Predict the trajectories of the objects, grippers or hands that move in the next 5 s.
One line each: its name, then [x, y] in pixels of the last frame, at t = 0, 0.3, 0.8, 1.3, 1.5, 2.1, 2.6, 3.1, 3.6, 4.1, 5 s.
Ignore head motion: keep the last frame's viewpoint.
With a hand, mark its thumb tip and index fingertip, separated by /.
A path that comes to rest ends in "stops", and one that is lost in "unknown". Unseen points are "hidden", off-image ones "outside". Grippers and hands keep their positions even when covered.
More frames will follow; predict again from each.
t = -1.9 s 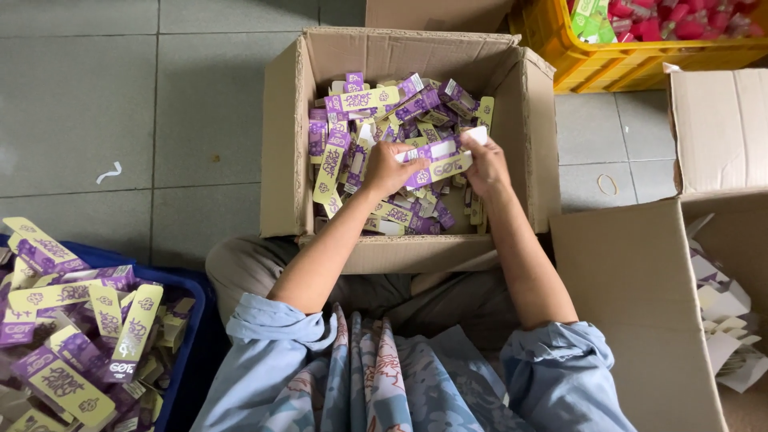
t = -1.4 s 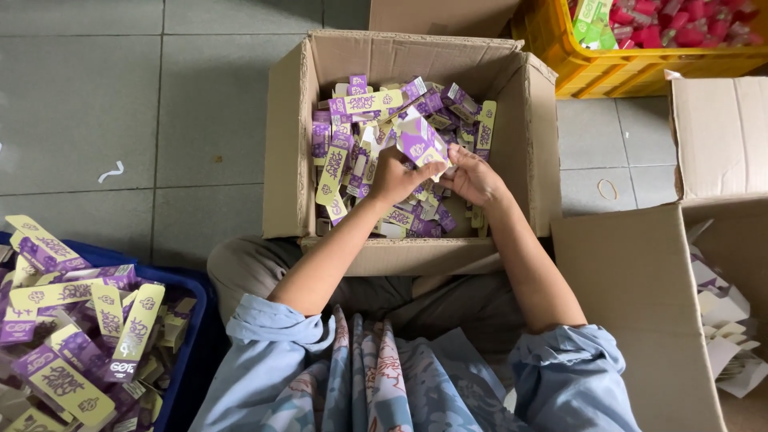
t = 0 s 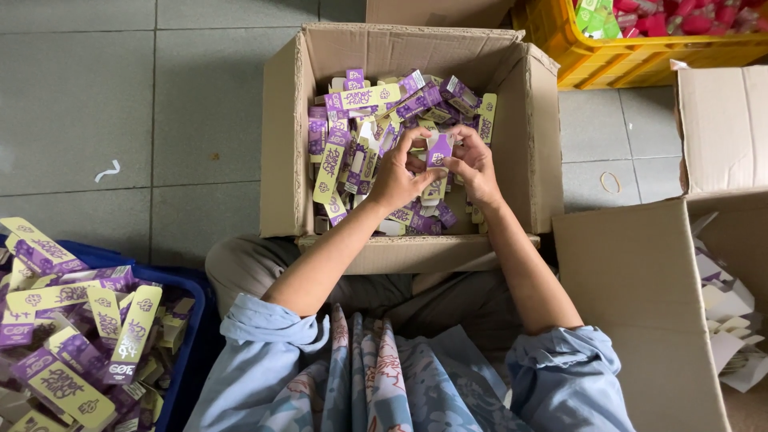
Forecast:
purple and yellow small carton: [438, 158] [439, 160] [440, 160] [439, 168] [442, 158] [443, 154] [446, 160] [444, 158] [442, 156] [438, 155] [426, 149]
left hand: [448, 171]/[431, 133] [450, 175]/[439, 136] [449, 174]/[441, 133] [442, 176]/[447, 149] [436, 167]/[445, 154] [441, 164]/[444, 147] [446, 173]/[447, 157] [448, 175]/[453, 150] [441, 170]/[441, 155] [442, 169]/[442, 150] [429, 154]/[436, 139]
right hand: [443, 160]/[447, 131] [443, 161]/[447, 135] [446, 159]/[461, 147] [447, 162]/[448, 160] [450, 165]/[457, 152] [462, 154]/[446, 137] [459, 156]/[447, 142] [457, 155]/[446, 144] [459, 154]/[460, 155] [449, 153]/[451, 157] [440, 162]/[443, 159]

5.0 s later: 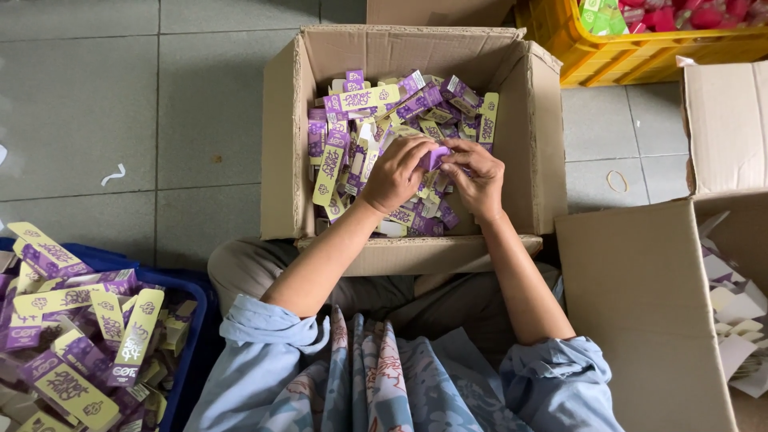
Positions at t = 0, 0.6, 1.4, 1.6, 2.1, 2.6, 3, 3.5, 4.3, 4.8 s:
purple and yellow small carton: [426, 151] [428, 142] [424, 144] [425, 143] [425, 141] [429, 149] [424, 171] [422, 161] [438, 169] [432, 160]
left hand: [430, 156]/[436, 141] [436, 159]/[446, 152] [435, 158]/[443, 151] [435, 158]/[445, 153] [437, 162]/[445, 151] [437, 164]/[447, 154] [419, 135]/[418, 142] [412, 131]/[413, 146] [425, 136]/[427, 147] [416, 136]/[419, 149]
right hand: [440, 164]/[443, 161] [444, 167]/[462, 148] [445, 164]/[445, 159] [443, 164]/[448, 159] [440, 162]/[470, 145] [447, 163]/[458, 133] [442, 153]/[445, 140] [432, 159]/[429, 144] [416, 172]/[421, 145] [414, 167]/[434, 129]

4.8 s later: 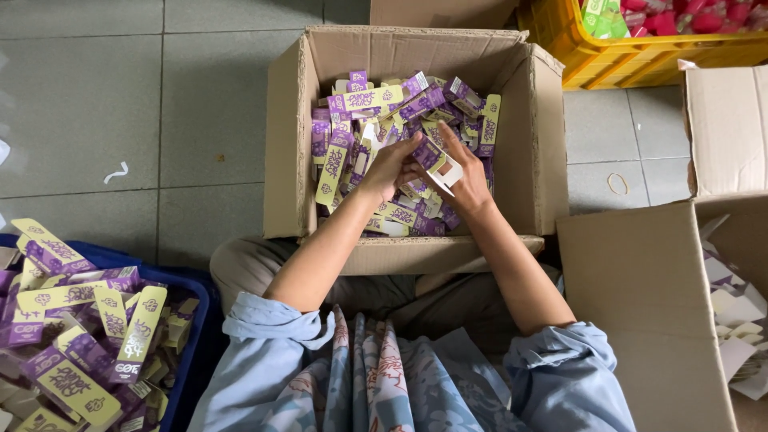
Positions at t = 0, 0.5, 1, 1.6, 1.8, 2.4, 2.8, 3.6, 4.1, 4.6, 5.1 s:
purple and yellow small carton: [434, 161] [482, 133] [454, 73] hidden hidden hidden hidden hidden hidden hidden hidden
purple and yellow small carton: hidden hidden hidden hidden hidden [470, 134] [417, 131] [418, 161] [421, 166] [420, 154] [426, 158]
left hand: [418, 136]/[421, 149] [422, 125]/[415, 112] [439, 147]/[435, 138] [439, 152]/[439, 147] [442, 156]/[441, 149] [445, 154]/[426, 135] [437, 141]/[418, 141] [408, 143]/[425, 154] [419, 137]/[443, 161] [422, 144]/[427, 152] [432, 154]/[417, 180]
right hand: [416, 167]/[436, 129] [471, 166]/[482, 171] [463, 112]/[457, 83] [481, 171]/[493, 161] [476, 173]/[477, 171] [482, 144]/[483, 135] [436, 137]/[440, 114] [443, 143]/[449, 142] [450, 143]/[455, 147] [429, 142]/[428, 131] [433, 142]/[442, 142]

